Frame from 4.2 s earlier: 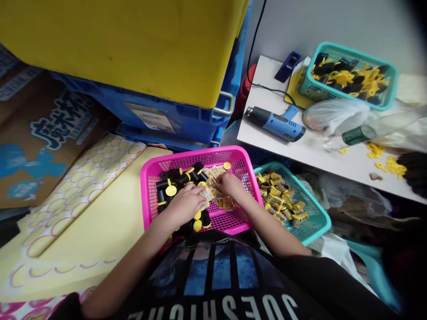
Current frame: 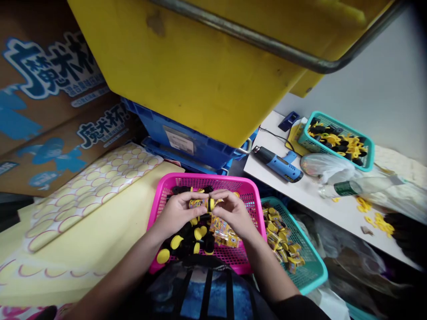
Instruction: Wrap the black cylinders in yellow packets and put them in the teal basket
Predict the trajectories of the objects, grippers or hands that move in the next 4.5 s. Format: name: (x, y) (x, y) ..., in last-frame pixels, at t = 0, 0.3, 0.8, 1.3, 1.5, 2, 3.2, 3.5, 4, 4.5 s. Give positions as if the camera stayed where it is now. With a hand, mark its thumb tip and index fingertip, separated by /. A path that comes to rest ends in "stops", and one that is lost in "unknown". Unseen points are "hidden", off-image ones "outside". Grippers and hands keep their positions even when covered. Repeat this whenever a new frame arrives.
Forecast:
yellow packet sleeve: (197, 204) (205, 204) (210, 207) hidden hidden hidden hidden hidden hidden hidden
black cylinder with yellow cap: (206, 204) (212, 204) (217, 207) hidden hidden hidden hidden hidden hidden hidden
yellow packet sleeve: hidden hidden hidden hidden hidden (222, 204) (204, 200) (208, 201) (213, 203) (216, 205)
black cylinder with yellow cap: hidden hidden hidden hidden hidden hidden (229, 192) (223, 200) (220, 204) (222, 207)
left hand: (210, 209)/(209, 196) (218, 209)/(216, 197) (221, 211)/(217, 200) (222, 201)/(222, 197) (222, 209)/(224, 207) (222, 211)/(218, 200) (201, 197)/(201, 195) (206, 197)/(206, 195) (221, 210)/(217, 199) (224, 210)/(222, 201)
right hand: (213, 208)/(212, 198) (221, 199)/(210, 197) (229, 200)/(214, 196) (268, 216)/(268, 209) (223, 219)/(221, 214) (224, 208)/(228, 202) (234, 195)/(233, 186) (226, 204)/(226, 195) (231, 201)/(222, 195) (238, 195)/(215, 197)

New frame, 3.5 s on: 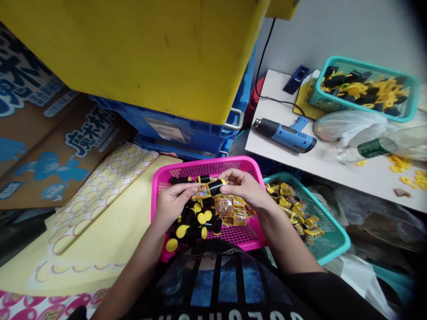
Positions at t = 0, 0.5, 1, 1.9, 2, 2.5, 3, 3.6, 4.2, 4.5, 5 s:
yellow packet sleeve: hidden hidden hidden hidden hidden (218, 187) (194, 180) (199, 191) (206, 196) (199, 194) (201, 201)
black cylinder with yellow cap: hidden hidden hidden hidden hidden hidden hidden (223, 180) (218, 191) (208, 194) (208, 200)
left hand: (198, 187)/(199, 184) (215, 198)/(210, 187) (217, 198)/(215, 188) (213, 193)/(216, 191) (206, 190)/(210, 188) (222, 196)/(215, 183) (191, 178)/(190, 176) (198, 191)/(198, 185) (205, 193)/(206, 187) (211, 199)/(208, 187) (215, 208)/(212, 194)
right hand: (219, 190)/(220, 181) (222, 187)/(213, 182) (231, 179)/(208, 185) (224, 202)/(221, 200) (227, 202)/(224, 202) (219, 192)/(221, 182) (207, 201)/(200, 197) (226, 186)/(230, 175) (222, 198)/(219, 187) (212, 202)/(212, 190) (219, 198)/(207, 191)

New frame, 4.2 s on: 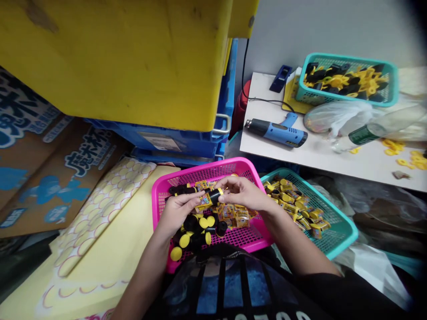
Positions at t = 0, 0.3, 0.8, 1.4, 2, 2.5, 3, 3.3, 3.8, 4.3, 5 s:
yellow packet sleeve: (204, 201) (197, 200) (199, 207) (222, 206) hidden hidden hidden hidden hidden hidden hidden
black cylinder with yellow cap: (214, 195) (205, 199) (206, 205) (228, 206) hidden hidden hidden hidden hidden hidden hidden
yellow packet sleeve: hidden hidden hidden hidden hidden hidden (214, 191) (212, 196) (196, 186) (194, 193) (193, 198)
black cylinder with yellow cap: hidden hidden hidden hidden hidden hidden hidden hidden hidden (213, 186) (201, 196)
left hand: (202, 198)/(203, 192) (208, 204)/(205, 192) (213, 212)/(209, 199) (233, 211)/(229, 200) (215, 189)/(216, 183) (196, 197)/(199, 193) (214, 201)/(208, 186) (207, 201)/(202, 181) (194, 186)/(190, 181) (190, 195)/(192, 189) (203, 200)/(201, 188)
right hand: (219, 201)/(216, 191) (209, 207)/(209, 195) (215, 202)/(204, 196) (237, 204)/(223, 195) (285, 188)/(281, 185) (224, 206)/(222, 209) (218, 190)/(217, 180) (212, 200)/(209, 187) (207, 187)/(210, 187) (213, 192)/(211, 182) (206, 201)/(205, 189)

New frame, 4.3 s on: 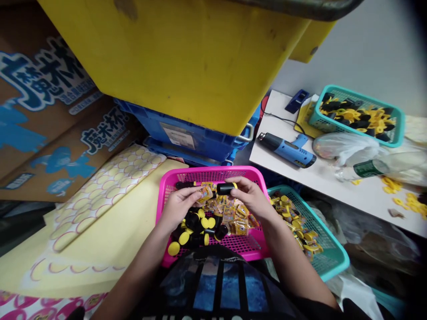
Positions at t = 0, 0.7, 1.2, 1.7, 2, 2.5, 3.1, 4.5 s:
yellow packet sleeve: (207, 191) (206, 196) (213, 201) (214, 203) (216, 203) (213, 200) (214, 202) hidden
black cylinder with yellow cap: (226, 188) (215, 195) (221, 201) (221, 203) (222, 203) (219, 199) (220, 200) hidden
left hand: (204, 192)/(204, 187) (217, 199)/(214, 188) (223, 201)/(222, 193) (233, 207)/(227, 195) (230, 207)/(226, 196) (223, 201)/(220, 190) (212, 200)/(214, 192) (207, 191)/(209, 188)
right hand: (226, 194)/(224, 184) (219, 201)/(218, 189) (229, 202)/(213, 191) (230, 196)/(213, 192) (235, 190)/(215, 188) (226, 196)/(216, 185) (226, 209)/(223, 192) (236, 193)/(236, 193)

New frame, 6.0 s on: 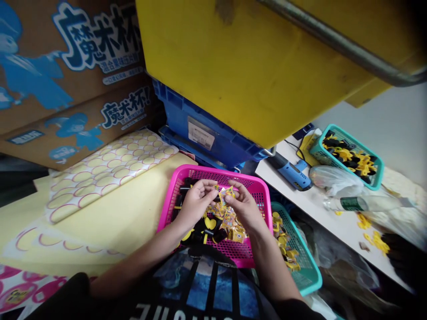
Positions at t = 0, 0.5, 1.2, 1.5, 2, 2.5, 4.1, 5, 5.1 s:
pink plastic basket: (215, 215) (215, 215) (215, 215) (215, 215) (215, 215) (215, 215) hidden (212, 207) (212, 207)
yellow packet sleeve: (226, 193) (220, 188) (206, 191) (217, 193) (232, 195) (252, 201) hidden hidden hidden
black cylinder with yellow cap: hidden hidden (222, 196) (239, 191) (243, 196) (257, 204) hidden hidden hidden
left hand: (218, 190)/(217, 184) (216, 192)/(212, 181) (205, 187)/(203, 183) (215, 190)/(211, 187) (233, 193)/(227, 190) (260, 209)/(250, 195) unknown
right hand: (226, 196)/(229, 182) (222, 191)/(221, 198) (219, 198)/(217, 190) (245, 194)/(243, 186) (248, 200)/(245, 194) (269, 207)/(258, 196) (244, 197)/(237, 193) (239, 200)/(239, 189) (238, 201)/(236, 188)

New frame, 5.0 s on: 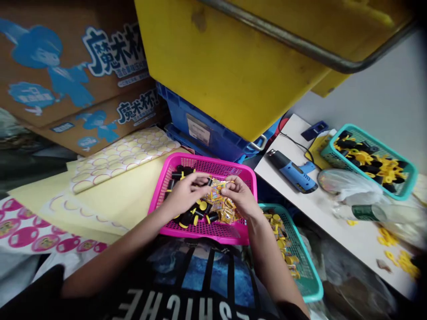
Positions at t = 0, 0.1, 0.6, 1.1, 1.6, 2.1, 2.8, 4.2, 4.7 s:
yellow packet sleeve: (219, 186) (219, 184) (206, 166) (188, 167) (206, 167) (236, 168) (222, 176) (207, 178) (213, 187)
black cylinder with yellow cap: hidden hidden hidden (204, 183) (206, 184) (220, 186) (242, 188) (226, 194) (241, 182)
left hand: (205, 185)/(207, 179) (217, 188)/(216, 178) (205, 168)/(198, 155) (185, 167)/(185, 165) (197, 166)/(196, 166) (234, 168)/(229, 169) (220, 173)/(214, 172) (200, 177)/(199, 177) (211, 184)/(209, 183)
right hand: (222, 189)/(226, 181) (219, 188)/(222, 179) (212, 163)/(210, 173) (202, 189)/(203, 177) (209, 180)/(207, 177) (227, 179)/(221, 181) (245, 184)/(237, 183) (230, 192)/(220, 175) (245, 183)/(241, 173)

